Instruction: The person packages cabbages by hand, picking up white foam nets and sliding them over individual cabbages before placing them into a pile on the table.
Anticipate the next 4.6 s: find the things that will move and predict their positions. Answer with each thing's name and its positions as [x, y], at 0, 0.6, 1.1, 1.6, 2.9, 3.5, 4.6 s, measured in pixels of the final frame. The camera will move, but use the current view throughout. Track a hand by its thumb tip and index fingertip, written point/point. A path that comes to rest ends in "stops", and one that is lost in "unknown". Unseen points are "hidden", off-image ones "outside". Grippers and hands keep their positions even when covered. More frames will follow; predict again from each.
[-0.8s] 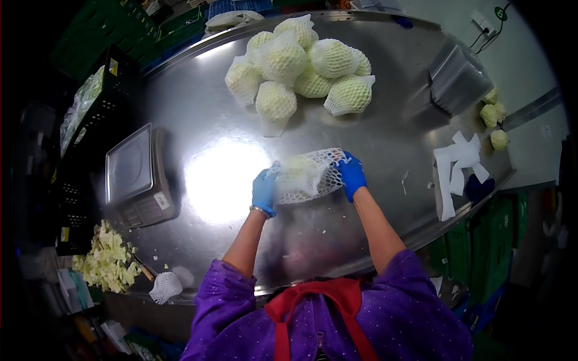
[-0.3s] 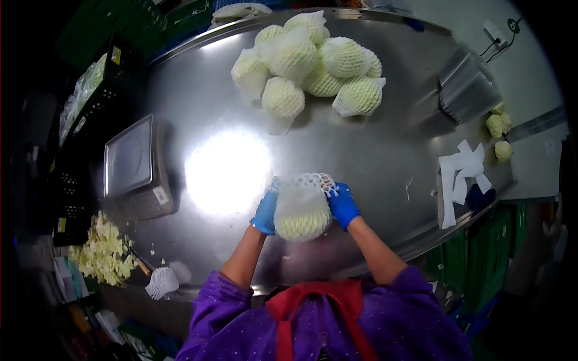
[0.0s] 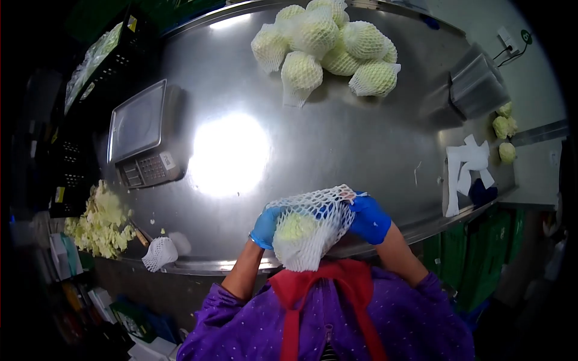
pale green cabbage: [298, 236] [315, 218] [296, 199] [304, 189] [335, 224] [299, 198] [262, 21]
white foam net sleeve: [312, 224] [317, 214] [299, 193] [305, 181] [333, 220] [300, 197] [262, 20]
left hand: [285, 208]/[299, 202] [277, 192]/[296, 186] [260, 188]/[283, 171] [259, 182]/[283, 162] [271, 206]/[294, 192] [267, 187]/[292, 171] [261, 20]/[243, 13]
right hand: [342, 196]/[329, 194] [337, 215]/[322, 212] [342, 228]/[322, 215] [329, 204]/[309, 197] [350, 188]/[327, 181] [311, 179]/[301, 166] [355, 190]/[374, 168]

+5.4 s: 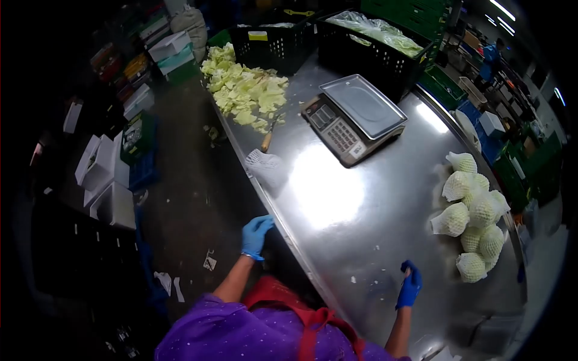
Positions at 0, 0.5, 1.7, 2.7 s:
wooden-handled knife: [269, 136] [269, 136] [290, 124] [259, 112]
left hand: [268, 222]/[270, 217] [185, 172]/[190, 169] [237, 93]/[242, 93] [245, 120]/[252, 123]
right hand: [406, 270]/[406, 264] [281, 138]/[282, 139] [288, 120]/[289, 126] [259, 169]/[268, 172]

